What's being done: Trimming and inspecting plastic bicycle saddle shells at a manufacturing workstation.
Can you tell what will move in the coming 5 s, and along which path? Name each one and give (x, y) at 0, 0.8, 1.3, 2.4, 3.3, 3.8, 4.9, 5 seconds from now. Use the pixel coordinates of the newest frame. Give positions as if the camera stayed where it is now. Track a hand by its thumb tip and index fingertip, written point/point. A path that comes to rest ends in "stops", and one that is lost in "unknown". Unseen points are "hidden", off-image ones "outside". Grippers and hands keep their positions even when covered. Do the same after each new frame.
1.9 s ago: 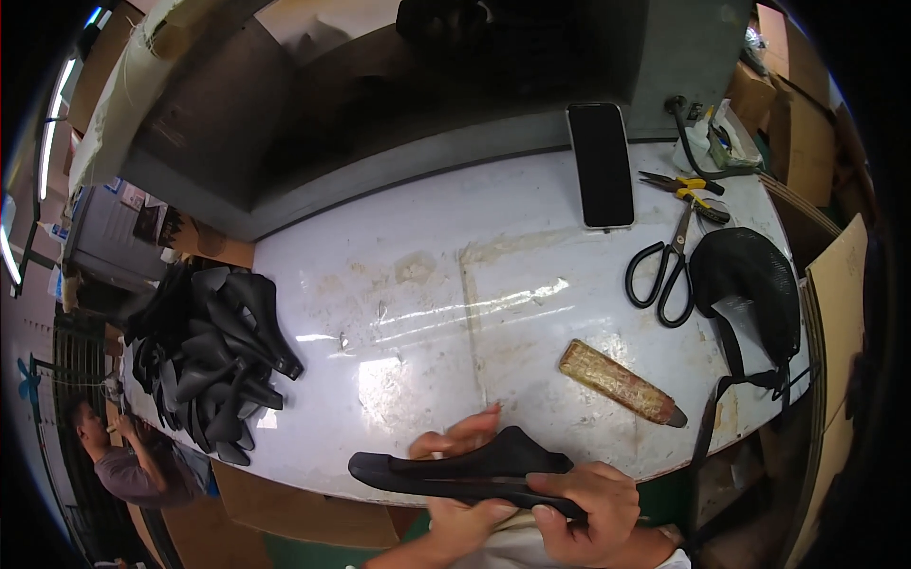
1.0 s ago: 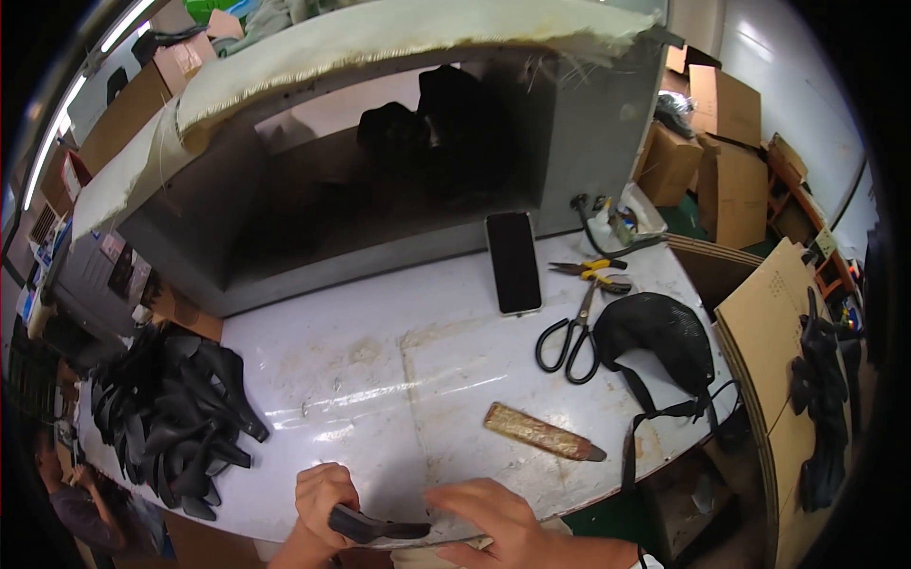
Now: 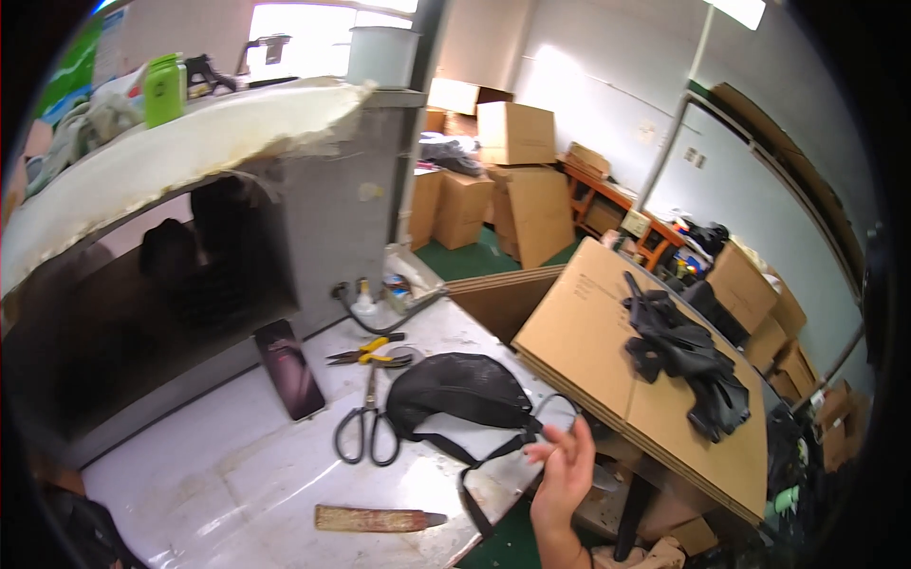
black forked saddle cover: hidden (249, 549) (295, 486) hidden hidden hidden hidden hidden
black forked saddle cover: hidden hidden hidden (175, 522) outside outside outside outside
glossy black saddle shell: hidden hidden hidden (181, 258) (312, 560) outside outside outside
right hand: (561, 454)/(578, 423) outside/(297, 541) (349, 459)/(347, 444) (204, 274)/(201, 276) outside outside/(283, 548) outside outside

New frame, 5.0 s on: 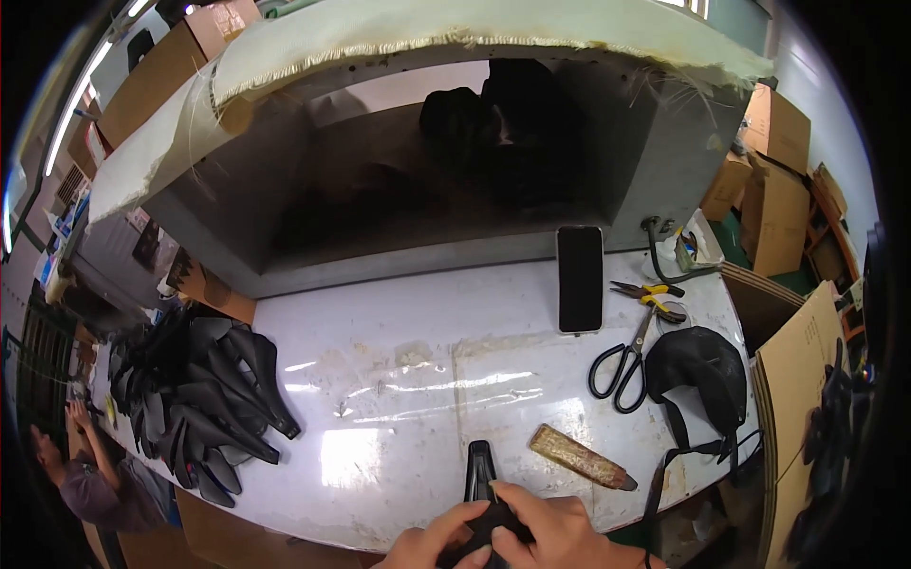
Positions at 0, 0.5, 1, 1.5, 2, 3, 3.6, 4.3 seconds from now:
black forked saddle cover: (477, 532) (478, 508) (484, 497) (487, 504) (488, 493) (509, 503) (510, 510) (489, 513)
glossy black saddle shell: (481, 486) (481, 486) (473, 490) (473, 485) (476, 471) (487, 526) (483, 517) (481, 501)
left hand: (487, 555)/(479, 493) (459, 535)/(458, 495) (464, 494)/(468, 459) (473, 516)/(475, 474) (484, 509)/(477, 468) (487, 478)/(481, 430) (491, 478)/(481, 430) outside/(479, 534)
right hand: (496, 530)/(497, 494) (505, 526)/(500, 491) (512, 496)/(504, 468) (506, 523)/(499, 493) (494, 535)/(500, 497) outside outside/(522, 528) outside/(522, 531)

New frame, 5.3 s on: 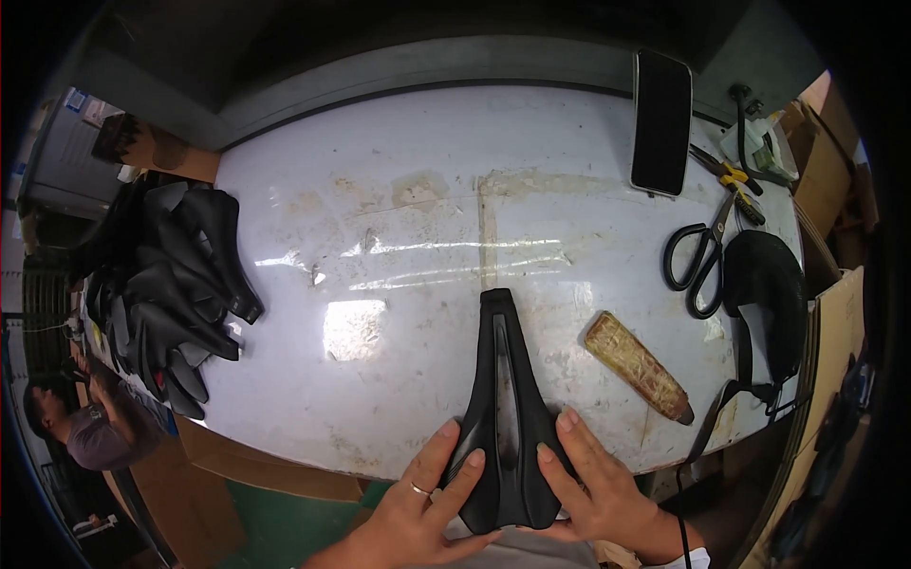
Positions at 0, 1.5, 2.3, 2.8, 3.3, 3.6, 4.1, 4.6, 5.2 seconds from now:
black forked saddle cover: (505, 427) (479, 508) (533, 518) (543, 516) (570, 518) (550, 450) (528, 500) (524, 506) (515, 503)
glossy black saddle shell: (505, 427) (479, 508) (533, 518) (543, 516) (570, 518) (550, 450) (528, 500) (524, 506) (515, 503)
left hand: (501, 530)/(482, 452) (455, 499)/(476, 486) (511, 554)/(504, 547) (518, 562)/(515, 549) (487, 563)/(533, 534) (470, 448)/(480, 391) (518, 496)/(525, 453) (523, 495)/(514, 470) (546, 492)/(554, 439)
right hand: (523, 526)/(546, 450) outside/(533, 556) (570, 494)/(529, 498) (546, 542)/(544, 532) (562, 558)/(565, 543) (536, 510)/(545, 475) (577, 472)/(568, 414) (542, 488)/(554, 464) (623, 386)/(668, 357)

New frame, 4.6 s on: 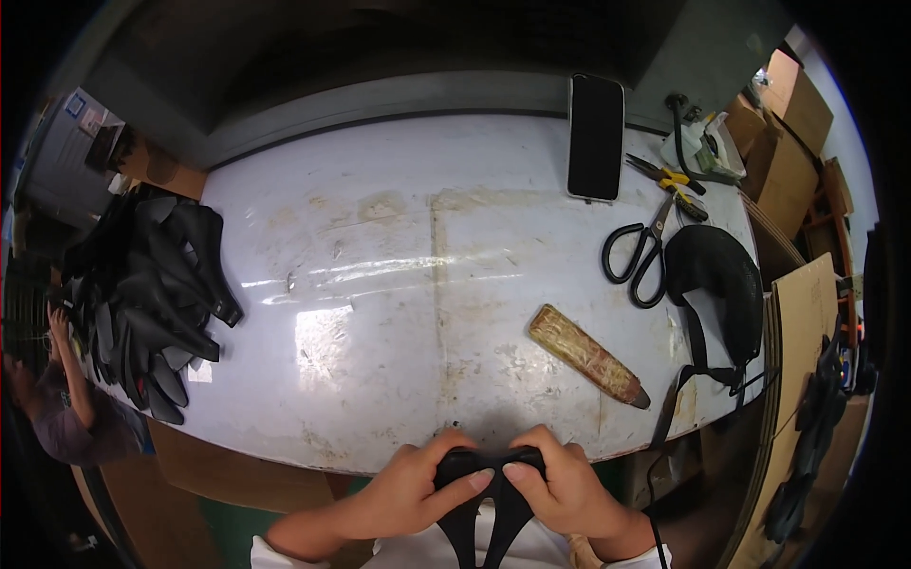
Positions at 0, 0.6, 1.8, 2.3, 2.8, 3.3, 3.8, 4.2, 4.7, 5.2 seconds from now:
black forked saddle cover: (488, 491) (478, 485) (489, 506) (493, 497) (496, 498) (491, 496) (493, 492) (490, 504) (456, 496) (512, 457)
glossy black saddle shell: (488, 491) (478, 485) (489, 506) (493, 497) (496, 498) (491, 496) (493, 492) (490, 504) (456, 496) (512, 457)
tape-wrapped scraper tool: (588, 356) (588, 356) (511, 481) (522, 476) (578, 486) (633, 491) (573, 496) (519, 495) (616, 509) (593, 515)
left hand: (486, 479)/(476, 457) (506, 473)/(509, 421) (510, 483)/(520, 463) (499, 483)/(517, 459) (501, 487)/(514, 463) (491, 489)/(501, 466) (503, 493)/(528, 459) (513, 487)/(533, 460) (450, 494)/(457, 467) (496, 504)/(494, 463)
right hand: (504, 472)/(514, 451) (574, 373)/(615, 344) outside/(519, 564) (539, 557)/(546, 548) (578, 568)/(558, 548) (603, 514)/(567, 501) outside outside/(565, 562) (568, 526)/(615, 471) (605, 567)/(609, 529)

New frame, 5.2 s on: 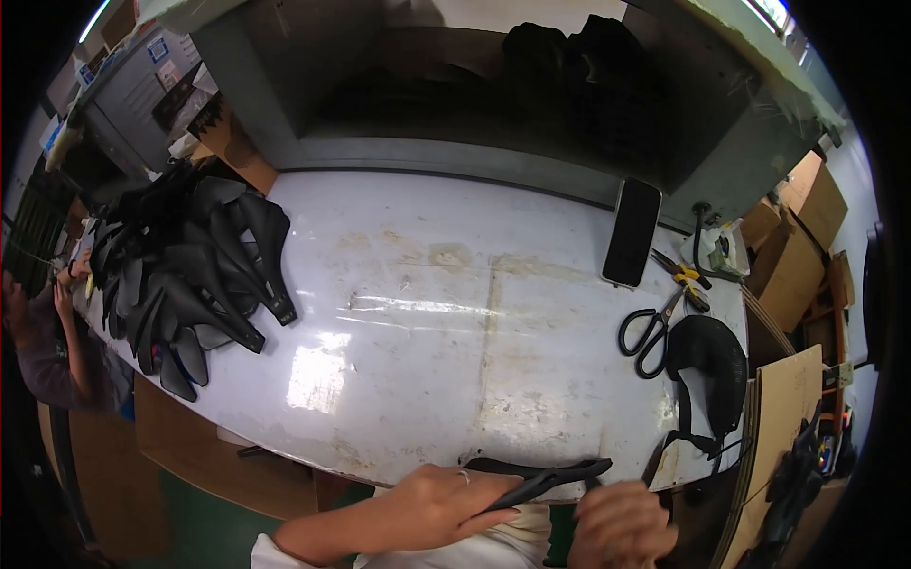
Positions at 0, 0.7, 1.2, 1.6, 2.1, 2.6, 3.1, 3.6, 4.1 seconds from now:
black forked saddle cover: (530, 478) (536, 485) (543, 482) (553, 482) (550, 487) (495, 485) (487, 480) stops
glossy black saddle shell: (530, 478) (536, 485) (543, 482) (553, 482) (550, 487) (495, 485) (487, 480) stops
tape-wrapped scraper tool: (605, 509) (537, 541) (557, 514) (563, 514) (543, 531) (502, 541) (466, 544) (478, 536) (477, 533)
left hand: (510, 517)/(515, 481) (524, 520)/(536, 489) (536, 522)/(545, 491) (532, 519)/(540, 494) (519, 531)/(524, 505) (474, 528)/(480, 494) (470, 532)/(491, 487) (453, 536)/(488, 490) (454, 533)/(485, 487)
right hand: (608, 559)/(610, 531) outside outside outside outside outside outside outside outside

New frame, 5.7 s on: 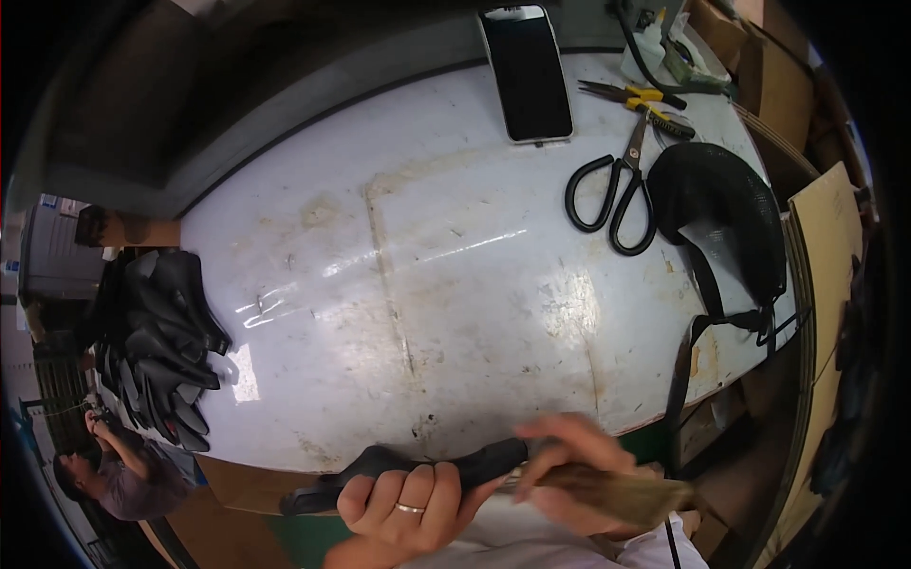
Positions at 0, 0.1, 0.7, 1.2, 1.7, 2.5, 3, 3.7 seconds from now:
black forked saddle cover: (406, 474) (396, 483) (373, 496) (364, 501) (376, 503) (443, 461) (491, 478) (489, 480)
glossy black saddle shell: (406, 474) (396, 483) (373, 496) (364, 501) (376, 503) (443, 461) (491, 478) (489, 480)
tape-wrapped scraper tool: (612, 492) (583, 501) (518, 554) hidden hidden (551, 527) (451, 481) (474, 481)
left hand: (488, 473)/(439, 479) (478, 490)/(427, 489) (403, 531)/(344, 518) (394, 530)/(319, 502) (294, 474)/(312, 496) (416, 438)/(419, 410) (478, 479)/(481, 448) (476, 486)/(479, 455)
right hand: (538, 485)/(528, 462) (488, 496)/(480, 464) (430, 528)/(464, 493) (439, 546)/(450, 532) (495, 541)/(481, 522) (521, 533)/(528, 511) outside outside

